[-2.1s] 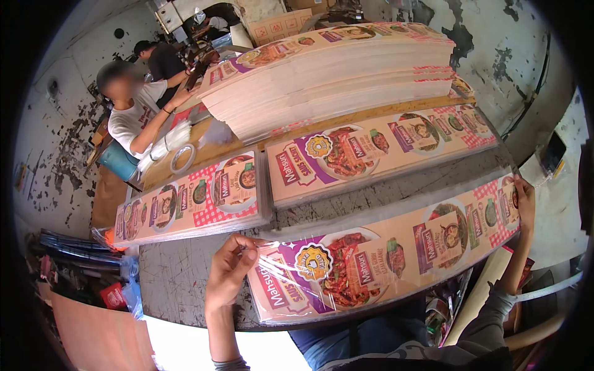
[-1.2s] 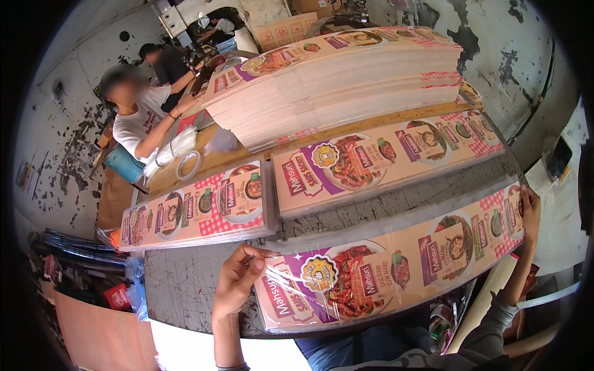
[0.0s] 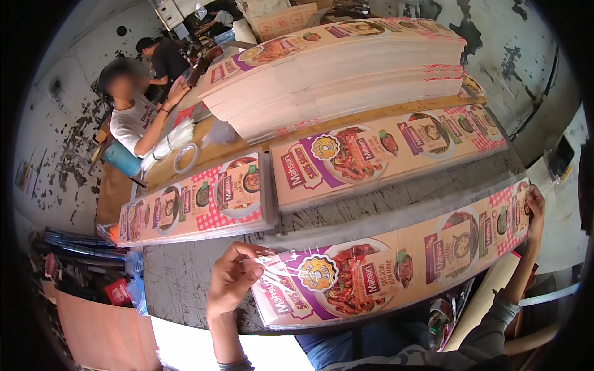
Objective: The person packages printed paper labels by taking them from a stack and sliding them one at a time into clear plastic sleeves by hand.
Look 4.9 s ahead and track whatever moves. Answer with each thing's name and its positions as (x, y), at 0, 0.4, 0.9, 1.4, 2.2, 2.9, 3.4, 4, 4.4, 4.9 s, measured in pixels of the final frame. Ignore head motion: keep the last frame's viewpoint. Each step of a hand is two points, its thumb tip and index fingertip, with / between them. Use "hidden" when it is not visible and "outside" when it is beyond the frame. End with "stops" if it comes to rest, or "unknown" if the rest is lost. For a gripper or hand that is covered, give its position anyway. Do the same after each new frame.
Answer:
printed label in clear sleeve: (414, 263) (418, 265) (399, 241) (401, 241) (413, 156) (396, 145) stops
left hand: (263, 269)/(258, 258) (252, 273)/(238, 245) (197, 249)/(212, 231) (224, 246)/(228, 243) (231, 250)/(238, 248) (305, 273)/(298, 244) (285, 265)/(291, 255) (285, 263)/(289, 262) (286, 263)/(288, 261) (287, 266)/(286, 269)
right hand: (529, 195)/(523, 189) (538, 197)/(539, 180) (522, 176)/(516, 170) (517, 172)/(510, 173) (521, 131)/(516, 131) (489, 102)/(488, 92) (396, 47)/(392, 25) (405, 46)/(400, 30) (411, 70)/(397, 46) (389, 80)/(378, 39)

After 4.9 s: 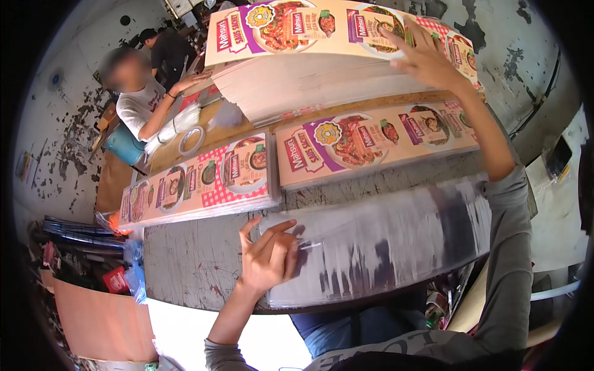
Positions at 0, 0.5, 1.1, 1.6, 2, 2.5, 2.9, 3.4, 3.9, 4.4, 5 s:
printed paper label: (338, 24) (340, 33) (344, 82) (283, 83) (164, 123) (395, 170) (410, 168) (405, 171) (401, 176) (402, 175) (405, 171)
clear plastic sleeve: (407, 239) (405, 244) (407, 242) (408, 246) (409, 249) (402, 253) (403, 247) (408, 245) stops
left hand: (291, 241)/(290, 243) (301, 241)/(295, 240) (303, 241)/(296, 240) (306, 250)/(296, 250) (306, 260)/(292, 258) (292, 241)/(285, 244) (275, 240)/(274, 239) (267, 228)/(264, 232) (266, 226)/(262, 231) (266, 226)/(263, 232) (245, 224)/(237, 211)
right hand: (391, 71)/(382, 32) (385, 61)/(381, 21) (388, 61)/(393, 46) (374, 59)/(392, 44) (253, 103)/(279, 82) (435, 141)/(446, 131) (443, 140)/(459, 132) (437, 148)/(452, 138) (433, 157)/(433, 142) (434, 159)/(442, 146) (440, 160)/(452, 142)

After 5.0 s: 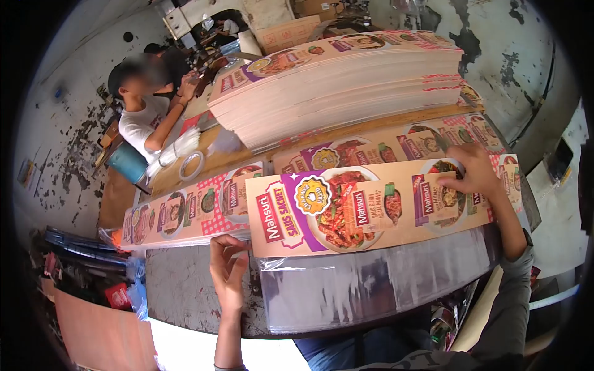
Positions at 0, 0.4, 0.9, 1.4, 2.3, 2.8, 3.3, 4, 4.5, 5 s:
printed paper label: (403, 200) (405, 201) (413, 198) (418, 199) (415, 199) (416, 201) (413, 194) (416, 198) (415, 195) (413, 194)
left hand: (244, 254)/(236, 242) (258, 263)/(249, 245) (253, 255)/(242, 240) (255, 257)/(247, 241) (254, 258)/(243, 242) (254, 257)/(245, 242) (251, 257)/(242, 242) stops
right hand: (440, 183)/(452, 163) (440, 183)/(456, 164) (445, 183)/(464, 163) (451, 183)/(468, 163) (450, 181)/(469, 163) (451, 183)/(466, 163) (447, 175)/(462, 159) (450, 179)/(464, 162) (450, 176)/(468, 161) (447, 177)/(458, 161)

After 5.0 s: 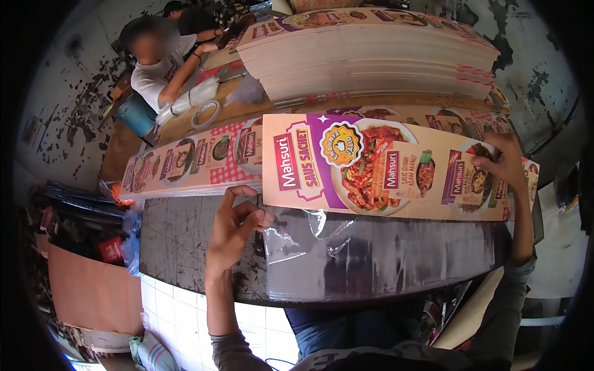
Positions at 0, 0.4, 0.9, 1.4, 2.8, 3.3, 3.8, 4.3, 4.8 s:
printed paper label: (436, 173) (436, 173) (436, 172) (437, 174) (442, 175) (439, 176) (441, 179) (445, 179) (435, 202)
left hand: (262, 211)/(252, 193) (260, 212)/(251, 195) (260, 213)/(250, 196) (261, 210)/(253, 197) (259, 213)/(246, 206) (259, 212)/(239, 207) (254, 212)/(235, 210) (259, 210)/(241, 210) (259, 208)/(242, 209)
right hand: (473, 164)/(485, 151) (470, 162)/(481, 150) (469, 160)/(484, 151) (474, 162)/(481, 151) (472, 160)/(484, 148) (469, 162)/(481, 150) (472, 165)/(478, 148) (477, 166)/(493, 153) (464, 182)/(479, 164)

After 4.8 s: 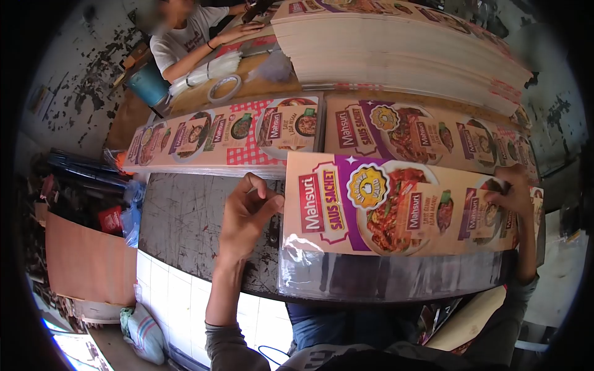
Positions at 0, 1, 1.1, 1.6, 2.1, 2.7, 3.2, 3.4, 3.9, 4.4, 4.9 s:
printed paper label: (454, 212) (447, 224) (445, 232) (443, 245) (443, 245) (444, 245) (444, 247) (444, 248) (445, 246) (442, 252) (441, 254)
clear plastic sleeve: (445, 260) (443, 257) (442, 259) (442, 257) (443, 251) (444, 249) (444, 248) (445, 247) (445, 245) (443, 250) (441, 252)
left hand: (279, 197)/(261, 196) (366, 253)/(378, 188) (364, 253)/(371, 190) (360, 241)/(359, 201) (355, 239)/(352, 202) (359, 240)/(352, 202) (357, 240)/(352, 204) (357, 236)/(349, 204) (345, 216)/(349, 206) (341, 208)/(345, 204) (345, 219)/(337, 202)
right hand: (486, 198)/(500, 182) (480, 241)/(503, 189) (481, 239)/(502, 193) (481, 240)/(499, 210) (469, 253)/(487, 209) (464, 247)/(487, 203) (465, 241)/(485, 209) (467, 241)/(486, 210) (467, 238)/(489, 216) (476, 228)/(491, 220) (477, 225)/(492, 219)

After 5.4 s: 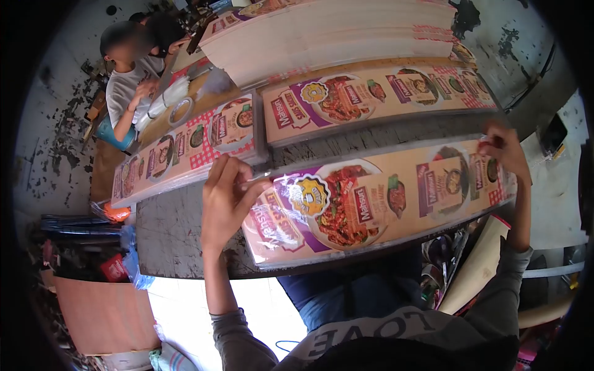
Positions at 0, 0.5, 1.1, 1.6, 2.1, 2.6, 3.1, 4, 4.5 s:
printed paper label: (407, 194) (404, 167) (392, 163) (392, 197) (394, 204) (397, 202) (397, 195) stops
clear plastic sleeve: (407, 191) (405, 164) (392, 159) (392, 193) (393, 200) (396, 198) (397, 191) stops
left hand: (270, 186)/(247, 179) (221, 185)/(208, 189) (209, 158)/(200, 159) (225, 184)/(220, 181) (235, 193)/(226, 185) (286, 209)/(273, 196) (272, 181)/(269, 177) (278, 183)/(274, 180) (278, 186)/(270, 182)
right hand: (478, 157)/(492, 147) (506, 142)/(520, 139) (488, 103)/(490, 101) (476, 122)/(479, 121) (475, 130)/(478, 124) (484, 162)/(493, 134) (401, 180)/(394, 150) (381, 170)/(387, 162) (379, 172)/(386, 163)

